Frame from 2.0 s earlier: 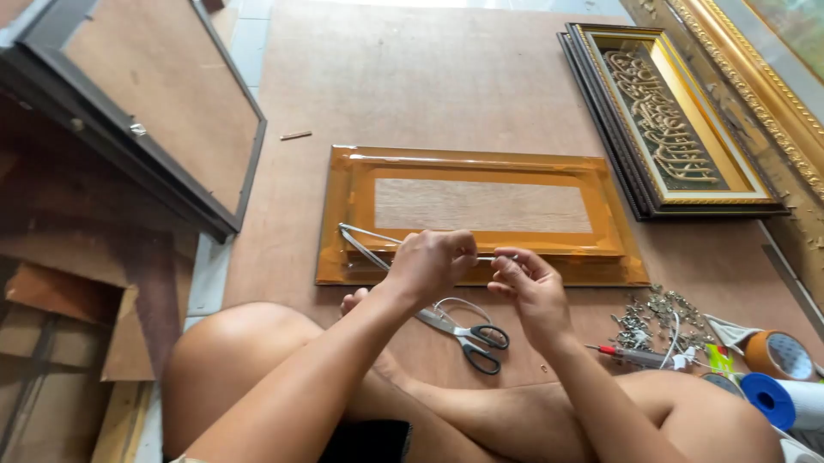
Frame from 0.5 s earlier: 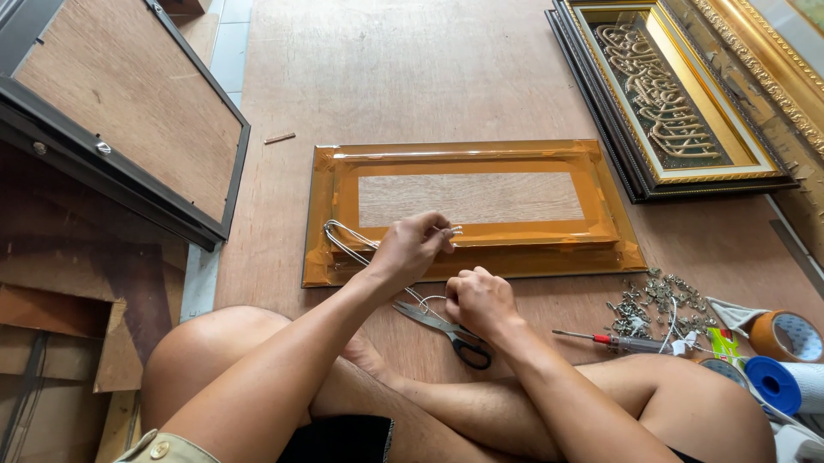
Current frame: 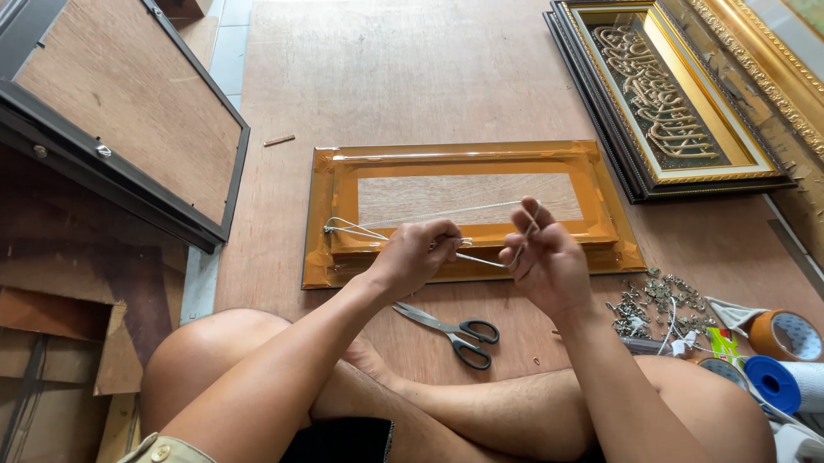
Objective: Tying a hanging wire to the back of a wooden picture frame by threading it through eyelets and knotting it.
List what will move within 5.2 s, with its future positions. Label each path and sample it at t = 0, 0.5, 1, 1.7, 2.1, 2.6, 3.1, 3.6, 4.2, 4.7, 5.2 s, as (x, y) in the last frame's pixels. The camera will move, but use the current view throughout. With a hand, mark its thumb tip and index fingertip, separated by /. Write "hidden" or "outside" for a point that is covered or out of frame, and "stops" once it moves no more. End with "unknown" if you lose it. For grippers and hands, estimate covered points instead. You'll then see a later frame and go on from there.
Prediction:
white hanging cord: (463, 231) (444, 266) (443, 233) (499, 194) (466, 246) (454, 216) (415, 202) (434, 180) (455, 186) (389, 221) (449, 229)
left hand: (453, 244)/(459, 241) (456, 249)/(461, 249) (447, 217)/(434, 192) (403, 188)/(401, 190) (452, 241)/(450, 241) (424, 225)/(423, 219) (333, 211)/(337, 217) (311, 182)/(317, 181) (307, 183)/(312, 166) (477, 272)/(465, 246) (436, 225)/(439, 222)
right hand: (535, 236)/(528, 201) (462, 252)/(463, 230) (496, 222)/(504, 205) (662, 194)/(675, 205) (468, 230)/(458, 224) (504, 210)/(490, 225) (478, 216)/(466, 213) (558, 191)/(553, 196) (608, 193)/(600, 193) (476, 226)/(467, 220) (480, 232)/(497, 226)

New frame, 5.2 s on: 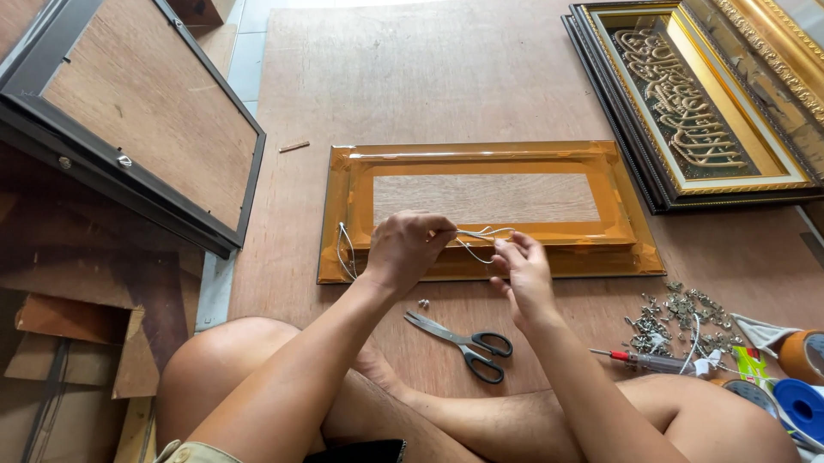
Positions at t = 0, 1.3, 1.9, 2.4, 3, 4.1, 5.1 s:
white hanging cord: (463, 237) (459, 236) (458, 240) (462, 244) (448, 240) (377, 267) (360, 261)
left hand: (450, 233)/(453, 231) (452, 252)/(454, 246) (447, 246)/(446, 244) (459, 249)/(457, 246) (449, 238)/(449, 242) (349, 233)/(332, 231) (337, 234)/(341, 223)
right hand: (494, 241)/(512, 234) (461, 268)/(457, 261) (472, 261)/(466, 260) (459, 261)/(462, 250) (455, 257)/(458, 250) (363, 243)/(367, 241) (343, 242)/(349, 246)

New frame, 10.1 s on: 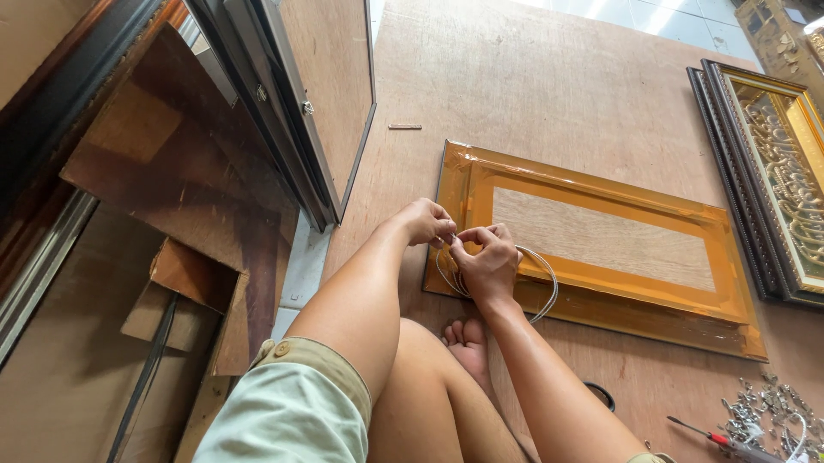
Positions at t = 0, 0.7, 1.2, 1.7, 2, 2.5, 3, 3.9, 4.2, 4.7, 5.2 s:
left hand: (454, 224)/(455, 228) (454, 237)/(461, 228) (448, 235)/(445, 225) (438, 231)/(444, 233) (434, 231)/(443, 233) (434, 232)/(443, 232) (435, 234)/(444, 233) (437, 236)/(445, 235) (436, 232)/(444, 235) (438, 229)/(433, 228) (432, 229)/(430, 224)

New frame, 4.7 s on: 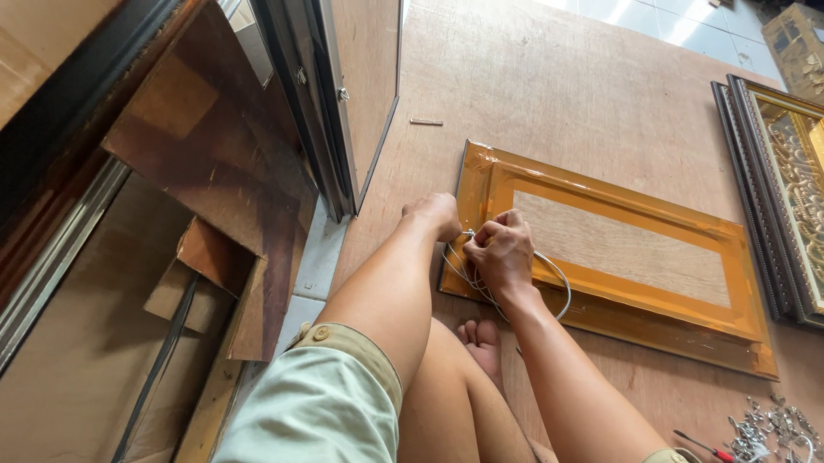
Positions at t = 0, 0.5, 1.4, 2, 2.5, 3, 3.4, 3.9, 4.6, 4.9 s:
left hand: (455, 226)/(449, 224) (449, 226)/(446, 221) (447, 227)/(449, 225) (446, 226)/(449, 225) (447, 225)/(451, 222) (448, 224)/(458, 227) (477, 232)/(492, 229) (482, 226)/(486, 234) (479, 225)/(489, 218) (481, 231)/(489, 224)
right hand: (474, 244)/(478, 247) (475, 244)/(477, 245) (474, 240)/(477, 243) (476, 245)/(478, 246) (475, 244)/(478, 248) (479, 241)/(483, 242) (490, 235)/(492, 233) (483, 230)/(486, 227) (487, 226)/(489, 227) (489, 227)/(491, 228)

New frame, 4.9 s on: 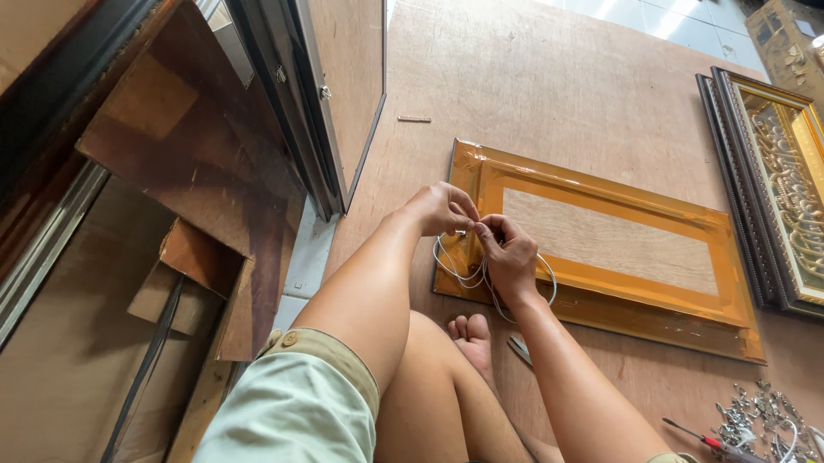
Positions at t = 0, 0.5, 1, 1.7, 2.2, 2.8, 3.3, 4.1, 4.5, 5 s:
left hand: (470, 229)/(478, 221) (474, 220)/(472, 224) (466, 219)/(467, 226) (469, 221)/(470, 227) (456, 237)/(454, 229) (450, 235)/(456, 232) (457, 235)/(455, 229) (458, 222)/(463, 226) (457, 228)/(465, 223) (453, 234)/(466, 227)
right hand: (479, 224)/(480, 225) (477, 227)/(480, 226) (471, 229)/(476, 224) (472, 227)/(475, 226) (470, 241)/(473, 241) (468, 241)/(471, 242) (463, 233)/(469, 234) (472, 235)/(482, 223) (469, 239)/(476, 222) (482, 233)/(479, 229)

